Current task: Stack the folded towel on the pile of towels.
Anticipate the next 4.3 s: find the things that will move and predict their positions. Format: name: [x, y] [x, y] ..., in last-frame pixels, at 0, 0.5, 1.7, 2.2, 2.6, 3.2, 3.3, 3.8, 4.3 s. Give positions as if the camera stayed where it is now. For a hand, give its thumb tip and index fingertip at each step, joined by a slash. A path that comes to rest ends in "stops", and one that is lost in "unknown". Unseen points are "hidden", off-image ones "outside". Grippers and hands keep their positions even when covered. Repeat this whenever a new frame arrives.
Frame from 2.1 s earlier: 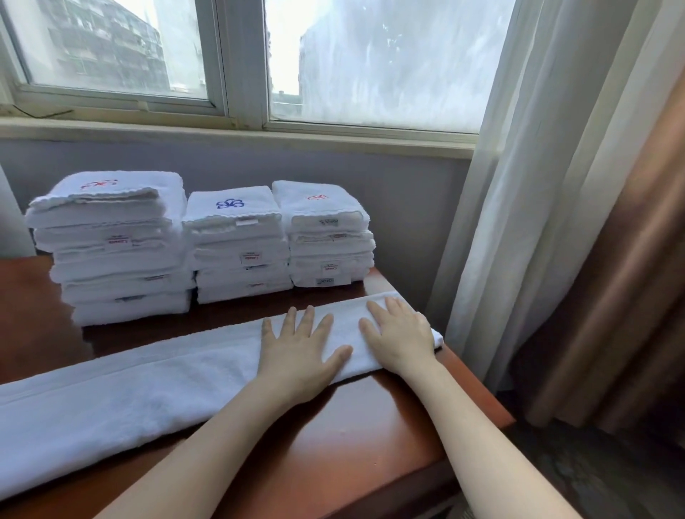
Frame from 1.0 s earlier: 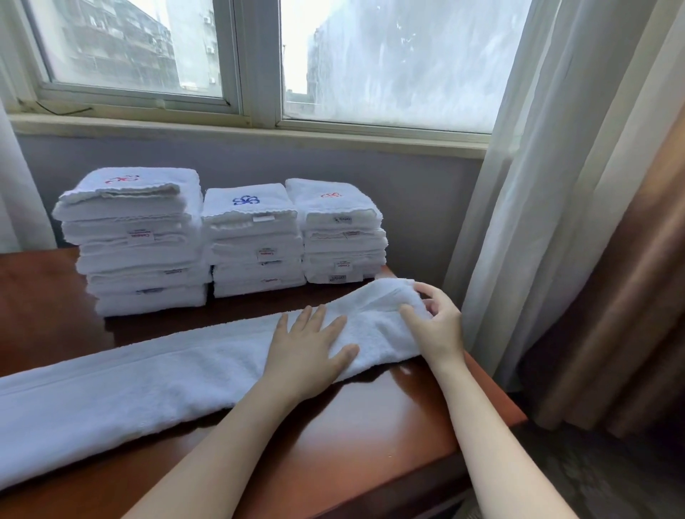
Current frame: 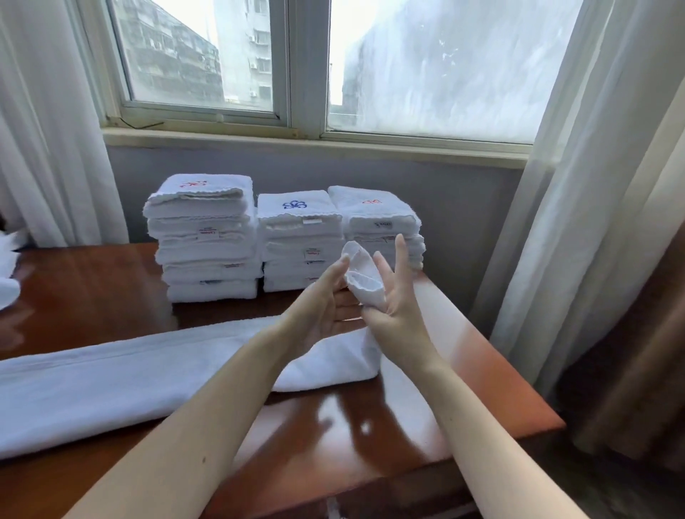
white towel with red flower logo: [193, 362] [221, 370] [130, 374] [149, 376] [148, 385] [237, 350] [233, 358] [214, 365] [211, 366]
left hand: [354, 263]/[376, 282] [304, 286]/[315, 291] [225, 329]/[224, 280] [266, 332]/[259, 305] [268, 336]/[257, 308] [75, 369]/[63, 339] [25, 389]/[5, 356] [4, 419]/outside outside
right hand: [369, 310]/[399, 234] [305, 324]/[325, 231] [329, 358]/[310, 326] [288, 325]/[291, 305] [284, 333]/[284, 313] [138, 368]/[132, 337] [101, 383]/[94, 349] [69, 410]/[68, 372] [69, 411]/[63, 376]

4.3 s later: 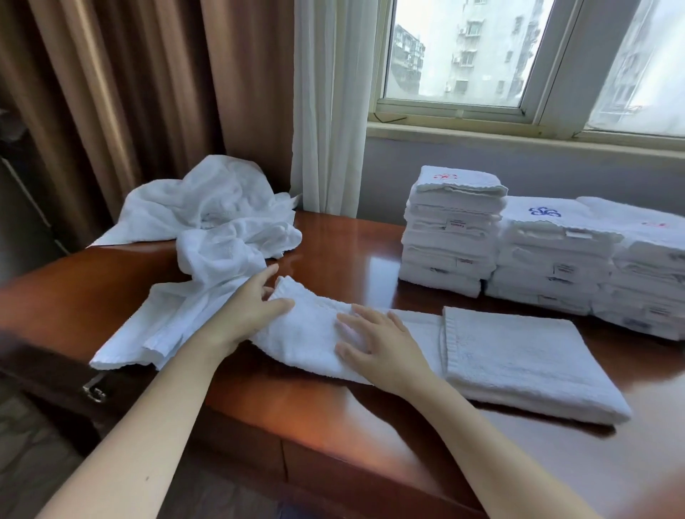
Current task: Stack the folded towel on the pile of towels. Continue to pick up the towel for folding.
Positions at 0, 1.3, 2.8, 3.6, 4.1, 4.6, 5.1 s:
white towel with red flower logo: [444, 351] [522, 360] [488, 384] [474, 392] [509, 334] [612, 188] [575, 171]
left hand: [294, 302]/[281, 263] [519, 324]/[518, 302] [463, 332]/[433, 287] [434, 403]/[429, 328] [436, 360]/[471, 275] [547, 212]/[594, 121] [527, 178]/[548, 126]
right hand: [341, 341]/[336, 313] [614, 364]/[606, 326] [510, 379]/[524, 353] [534, 420]/[503, 340] [573, 403]/[577, 284] [663, 243]/outside [620, 193]/[629, 137]

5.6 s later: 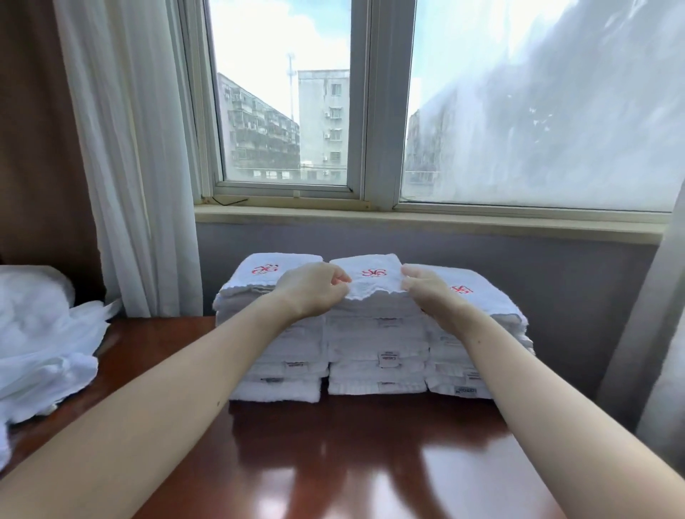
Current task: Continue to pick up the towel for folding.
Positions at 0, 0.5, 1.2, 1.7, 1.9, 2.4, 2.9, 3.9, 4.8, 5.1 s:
white hand towel: [32, 385] [32, 385] [32, 385] [32, 385] outside outside [227, 469] outside outside outside
left hand: [342, 283]/[349, 282] [273, 339]/[283, 304] outside outside outside outside [342, 504]/[346, 488] [368, 485]/[335, 507] [369, 437]/[365, 431] [401, 415]/[387, 407]
right hand: [404, 290]/[401, 277] [316, 301]/[302, 271] outside outside outside outside [485, 483]/[450, 476] outside/[402, 489] [473, 438]/[485, 435] [494, 416]/[479, 396]

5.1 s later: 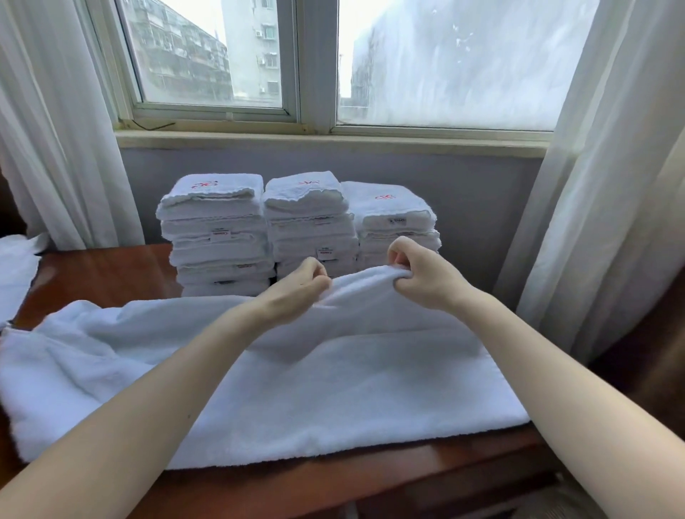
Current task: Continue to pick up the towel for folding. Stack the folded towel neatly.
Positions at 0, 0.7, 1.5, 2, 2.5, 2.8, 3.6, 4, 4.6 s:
white hand towel: [278, 375] [275, 380] [235, 381] [253, 382] [273, 388] [309, 375] [178, 397] [186, 407] [132, 417]
left hand: [333, 283]/[324, 283] [325, 305]/[321, 298] [335, 369]/[318, 368] [362, 346]/[352, 350] [221, 338]/[226, 325] [81, 346]/[81, 324] outside outside outside
right hand: [403, 279]/[393, 266] [425, 304]/[417, 301] [380, 365]/[381, 345] [403, 336]/[389, 321] [269, 334]/[253, 319] [169, 329]/[175, 323] [58, 291]/[36, 271] [48, 337]/[19, 333] outside

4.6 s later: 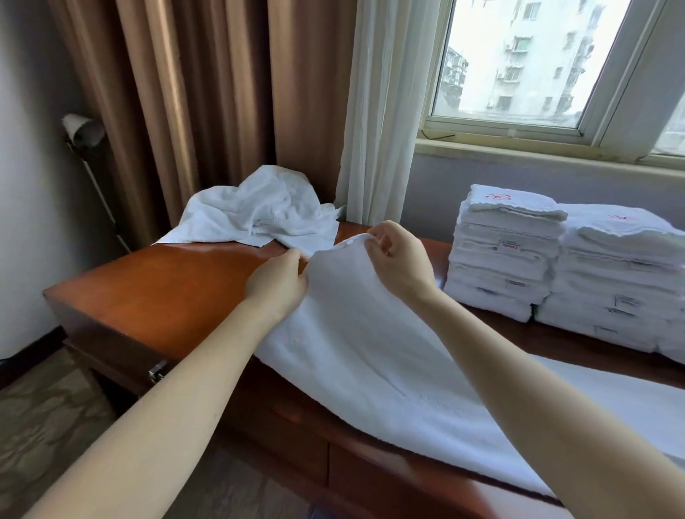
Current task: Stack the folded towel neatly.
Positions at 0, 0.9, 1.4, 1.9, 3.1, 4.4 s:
white hand towel: [428, 375] [444, 390] [495, 417] [503, 420] [494, 401] [484, 395]
left hand: [307, 267]/[304, 256] [260, 278]/[273, 254] [369, 367]/[379, 332] [347, 337]/[364, 331] [370, 292]/[373, 276] [401, 332]/[403, 297]
right hand: [370, 238]/[367, 239] [307, 310]/[306, 309] [411, 343]/[408, 335] [495, 365]/[469, 355] [486, 326]/[477, 319] [478, 331]/[470, 312]

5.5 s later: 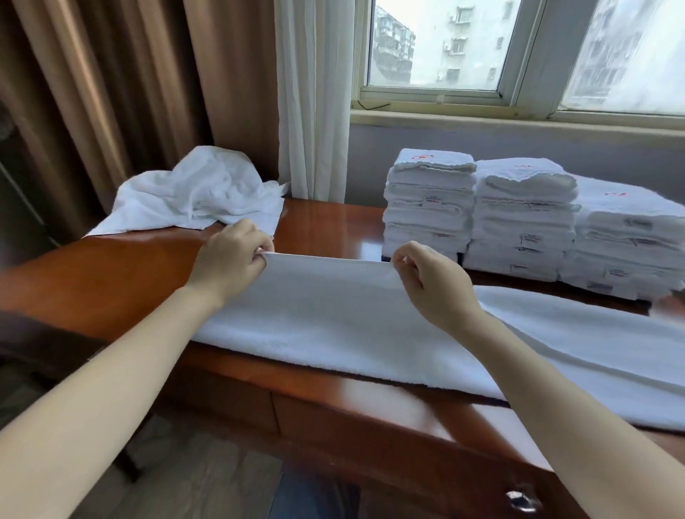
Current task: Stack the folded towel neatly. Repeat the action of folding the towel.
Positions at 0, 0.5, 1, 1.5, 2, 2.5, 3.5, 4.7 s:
white hand towel: [412, 337] [450, 340] [442, 336] [390, 327] [351, 312] [397, 325] [377, 317] [444, 332]
left hand: [256, 256]/[265, 254] [223, 309]/[248, 318] [311, 311]/[309, 288] [292, 292]/[293, 275] [446, 330]/[478, 312] [493, 265]/[491, 267] [504, 333]/[503, 304] [295, 291]/[285, 271]
right hand: [403, 260]/[399, 263] [377, 344]/[384, 345] [382, 329]/[377, 314] [352, 310]/[345, 303] [542, 355]/[526, 332] [635, 275]/[610, 269] [532, 329]/[529, 306] [329, 296]/[326, 274]

